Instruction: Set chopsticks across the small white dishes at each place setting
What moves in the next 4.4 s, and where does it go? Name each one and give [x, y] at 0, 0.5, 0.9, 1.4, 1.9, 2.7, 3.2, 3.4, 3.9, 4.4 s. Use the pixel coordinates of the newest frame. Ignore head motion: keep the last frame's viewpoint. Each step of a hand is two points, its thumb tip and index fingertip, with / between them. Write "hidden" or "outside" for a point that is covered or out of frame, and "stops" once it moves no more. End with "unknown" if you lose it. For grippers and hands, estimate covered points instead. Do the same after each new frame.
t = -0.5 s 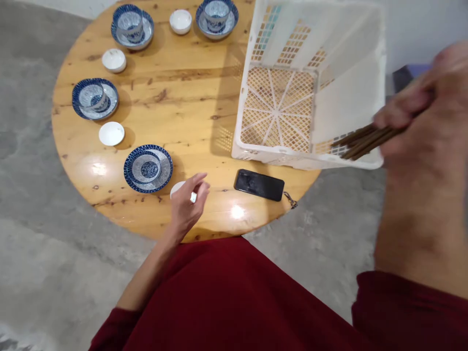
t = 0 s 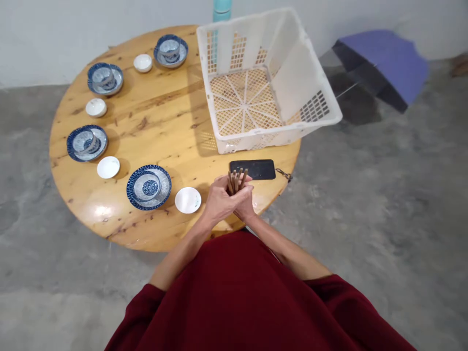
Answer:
bundle of wooden chopsticks: [235, 182] [241, 191] [244, 188] [242, 191] [247, 195] [243, 195] [244, 193] [244, 190] [243, 191] [225, 200]
left hand: [250, 189]/[249, 183] [260, 196]/[248, 200] [261, 195]/[254, 197] [250, 200]/[253, 198] [262, 205]/[257, 202] [254, 204]/[252, 203] [253, 201]/[248, 201] [253, 198]/[247, 198] [258, 197]/[252, 199] [235, 200]/[237, 203]

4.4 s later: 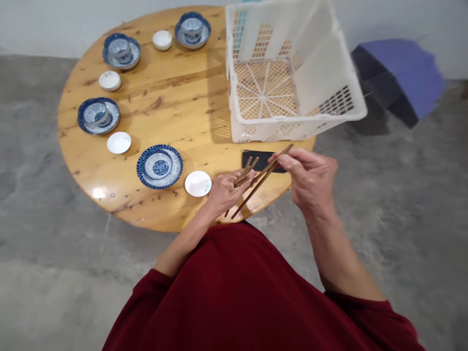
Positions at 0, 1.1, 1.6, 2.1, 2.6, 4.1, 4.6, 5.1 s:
bundle of wooden chopsticks: [241, 178] [183, 208] [186, 207] [185, 206] [162, 217] [171, 281] [100, 298] [87, 290]
pair of wooden chopsticks: [262, 181] [195, 183] stops
pair of wooden chopsticks: hidden hidden hidden hidden hidden [231, 273] [132, 231] [119, 230]
left hand: [254, 177]/[252, 184] [188, 205]/[193, 216] [191, 207]/[193, 220] [190, 205]/[194, 217] [169, 200]/[178, 206] [171, 270]/[184, 247] [90, 283]/[119, 260] [75, 278]/[112, 255]
right hand: [275, 157]/[269, 158] [201, 158]/[201, 160] [200, 159]/[201, 162] [199, 157]/[199, 162] [216, 157]/[220, 162] [248, 273]/[245, 255] [124, 225]/[144, 222] [108, 227]/[125, 219]

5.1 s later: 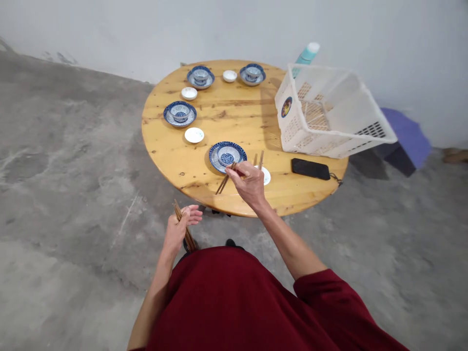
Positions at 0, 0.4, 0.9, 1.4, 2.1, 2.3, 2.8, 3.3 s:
bundle of wooden chopsticks: [185, 228] [181, 223] [199, 187] [211, 176] [213, 173] [215, 172] [213, 172] [210, 171]
left hand: [191, 207]/[197, 209] [188, 203]/[196, 205] [209, 180]/[213, 180] [219, 171]/[221, 178] [223, 172]/[224, 175] stops
right hand: [227, 170]/[226, 173] [222, 164]/[225, 170] [224, 165]/[225, 169] [220, 167]/[219, 169] [222, 165]/[222, 168] [222, 165]/[221, 167] [222, 166]/[221, 168] [224, 158]/[222, 161]

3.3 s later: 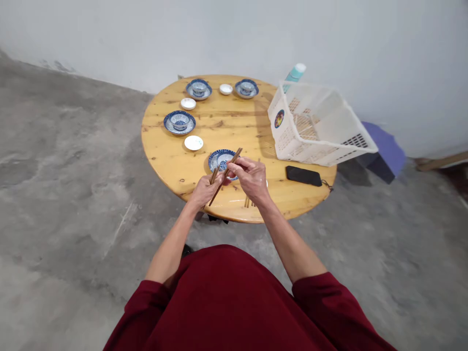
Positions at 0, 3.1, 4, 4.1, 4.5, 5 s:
bundle of wooden chopsticks: [214, 176] hidden [162, 155] [161, 154] [152, 134] [121, 104]
pair of wooden chopsticks: [225, 176] [197, 147] [195, 146] stops
right hand: [228, 164]/[225, 167] [205, 136]/[206, 140] [207, 136]/[206, 142] [209, 136]/[208, 143] [204, 126]/[205, 133] [125, 88]/[131, 100]

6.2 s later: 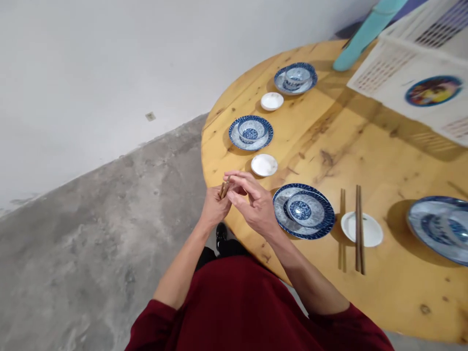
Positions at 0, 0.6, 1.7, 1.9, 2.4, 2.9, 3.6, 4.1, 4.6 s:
bundle of wooden chopsticks: [223, 191] [238, 163] [231, 153] [232, 153] [235, 153] [236, 152] [234, 155] [224, 154] [215, 134]
left hand: [244, 192]/[230, 203] [253, 165]/[239, 176] [241, 159]/[236, 164] [241, 162]/[240, 166] [244, 165]/[236, 166] unknown
right hand: [231, 196]/[223, 185] [240, 161]/[237, 154] [232, 145]/[233, 145] [230, 146]/[232, 145] [233, 143]/[233, 144] [236, 150]/[238, 149] [236, 145]/[241, 153] [237, 140]/[240, 149] [275, 134]/[283, 144]

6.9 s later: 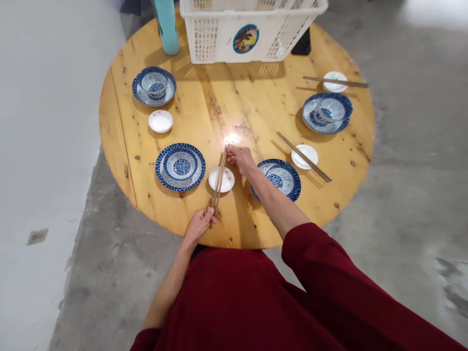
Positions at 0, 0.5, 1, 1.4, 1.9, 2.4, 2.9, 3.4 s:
bundle of wooden chopsticks: [207, 208] [207, 205] [206, 206] [190, 209] [169, 224] [90, 254] [69, 206] [106, 119]
left hand: [215, 208]/[213, 220] [215, 208]/[212, 218] [215, 208]/[212, 219] [198, 206]/[201, 216] [177, 219]/[182, 228] [105, 250]/[114, 254] [83, 199]/[93, 202] [78, 137]/[90, 136]
right hand: [227, 146]/[225, 154] [224, 153]/[225, 158] [225, 151]/[225, 155] [242, 153]/[239, 152] [182, 214]/[180, 208] [74, 264]/[91, 258] [41, 207]/[59, 209] [99, 107]/[122, 122]

